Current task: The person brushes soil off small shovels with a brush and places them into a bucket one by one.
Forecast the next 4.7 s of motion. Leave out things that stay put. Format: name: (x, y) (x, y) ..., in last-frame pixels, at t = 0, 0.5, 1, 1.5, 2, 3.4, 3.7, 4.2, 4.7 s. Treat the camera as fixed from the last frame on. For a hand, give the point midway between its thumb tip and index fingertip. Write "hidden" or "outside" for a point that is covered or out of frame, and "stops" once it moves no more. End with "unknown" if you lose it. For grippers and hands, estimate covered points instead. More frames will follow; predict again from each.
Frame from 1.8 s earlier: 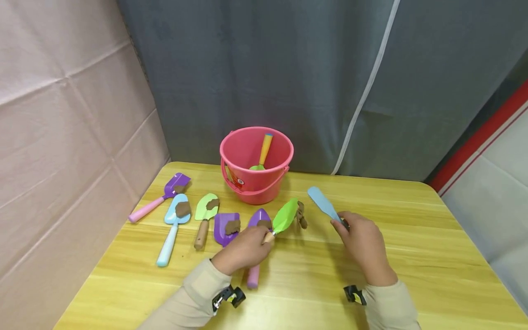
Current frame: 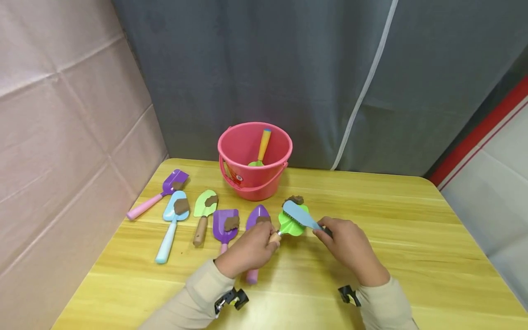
light blue brush: (306, 218) (312, 212) (323, 208) (304, 215) (299, 217) (312, 206) (299, 220) (316, 206) (312, 210)
right hand: (316, 233) (322, 229) (330, 223) (315, 230) (312, 229) (322, 222) (313, 231) (325, 221) (323, 224)

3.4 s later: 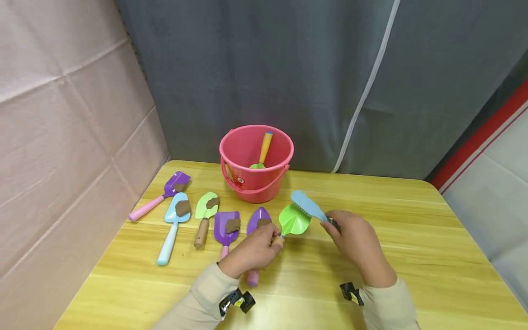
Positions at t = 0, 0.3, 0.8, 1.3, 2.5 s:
light blue brush: (314, 209) (300, 223) (317, 209) (313, 212) hidden
right hand: (323, 225) (314, 234) (326, 224) (324, 227) unknown

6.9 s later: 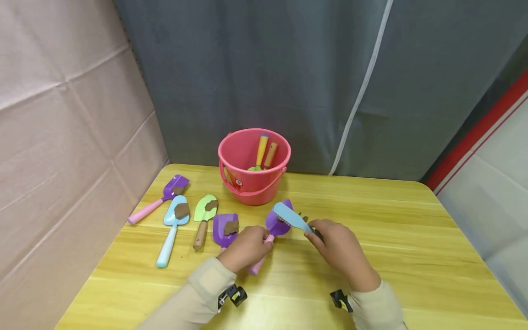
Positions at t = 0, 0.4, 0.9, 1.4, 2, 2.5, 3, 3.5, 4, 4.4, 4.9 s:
light blue brush: (296, 220) (296, 220) (292, 225) (302, 225) (297, 227) (312, 213) (298, 226) (304, 222) (306, 217) (298, 224) (302, 222)
right hand: (308, 234) (307, 234) (303, 238) (312, 237) (311, 237) (320, 229) (311, 237) (317, 234) (318, 230) (313, 235) (314, 234)

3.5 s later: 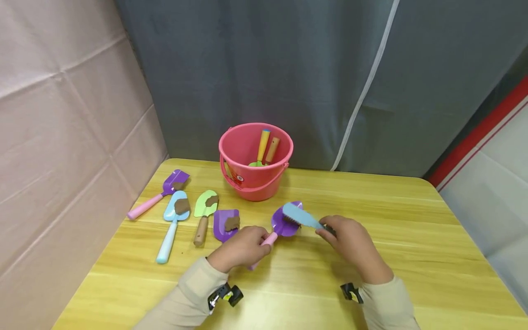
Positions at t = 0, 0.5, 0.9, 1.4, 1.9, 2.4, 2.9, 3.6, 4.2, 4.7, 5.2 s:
light blue brush: (306, 218) (309, 214) (300, 220) (305, 218) (312, 210) (301, 220) (308, 212) (298, 221) (321, 205) (296, 224) (321, 206)
right hand: (320, 231) (320, 226) (315, 232) (316, 231) (323, 223) (315, 232) (319, 225) (313, 231) (330, 219) (311, 235) (331, 221)

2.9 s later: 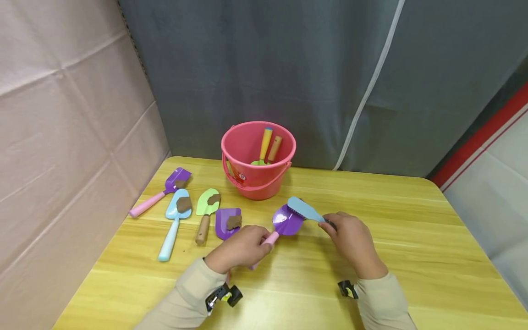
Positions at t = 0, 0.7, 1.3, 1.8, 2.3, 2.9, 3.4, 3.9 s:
light blue brush: (310, 212) (300, 221) (324, 204) (298, 224) (324, 205) (332, 201) (319, 203) (293, 218)
pointed purple shovel with pink handle: (278, 232) (278, 230) (279, 231) (280, 231) (279, 231) (275, 221) (275, 224) (278, 233)
left hand: (273, 247) (272, 247) (273, 247) (273, 247) (271, 245) (268, 234) (269, 238) (273, 246)
right hand: (321, 225) (316, 230) (333, 219) (313, 235) (333, 221) (342, 217) (329, 220) (306, 232)

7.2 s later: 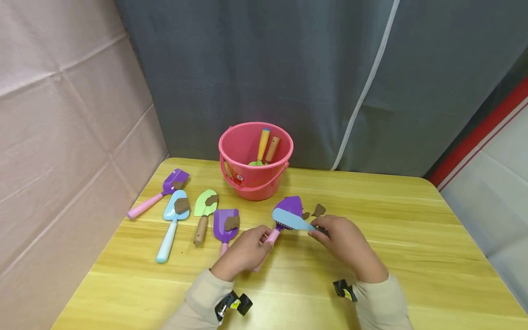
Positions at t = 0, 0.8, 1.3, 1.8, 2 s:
light blue brush: (297, 222) (301, 220) (302, 215) (310, 211) hidden
right hand: (312, 233) (315, 233) (316, 229) (322, 227) unknown

